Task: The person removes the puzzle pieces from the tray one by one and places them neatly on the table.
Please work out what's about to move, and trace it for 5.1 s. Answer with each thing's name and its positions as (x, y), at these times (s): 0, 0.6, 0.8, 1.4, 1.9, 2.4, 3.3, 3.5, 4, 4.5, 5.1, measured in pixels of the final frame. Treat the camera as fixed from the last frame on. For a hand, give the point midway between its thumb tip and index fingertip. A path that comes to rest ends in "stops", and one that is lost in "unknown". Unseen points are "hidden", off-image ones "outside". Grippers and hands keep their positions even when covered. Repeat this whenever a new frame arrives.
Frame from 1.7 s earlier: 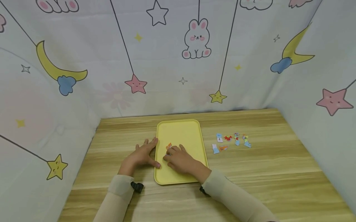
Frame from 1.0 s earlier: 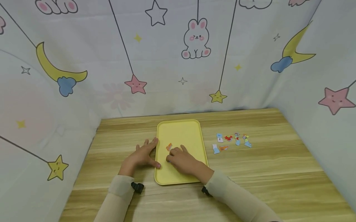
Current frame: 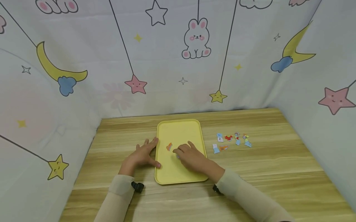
light blue puzzle piece: (178, 157) (182, 156) hidden hidden hidden hidden (230, 148) (232, 148) stops
right hand: (174, 154) (179, 153) (183, 152) (193, 149) (202, 148) (211, 147) (226, 146) (227, 146) (225, 144) (208, 144) (195, 144)

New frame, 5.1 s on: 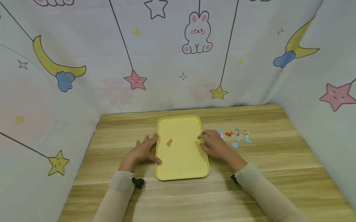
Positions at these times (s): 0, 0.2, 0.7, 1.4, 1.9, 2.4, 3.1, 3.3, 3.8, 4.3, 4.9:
right hand: (196, 141) (190, 143) (186, 143) (177, 143) (172, 143) (166, 146) (169, 150) (170, 150) stops

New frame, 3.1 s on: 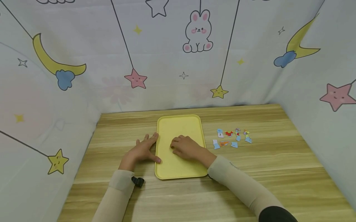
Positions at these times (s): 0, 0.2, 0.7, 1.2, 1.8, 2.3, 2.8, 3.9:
orange puzzle piece: (172, 147) hidden hidden hidden hidden (179, 148) (196, 146) hidden
right hand: (169, 149) (170, 149) (171, 149) (172, 149) (173, 149) (176, 148) (192, 145) unknown

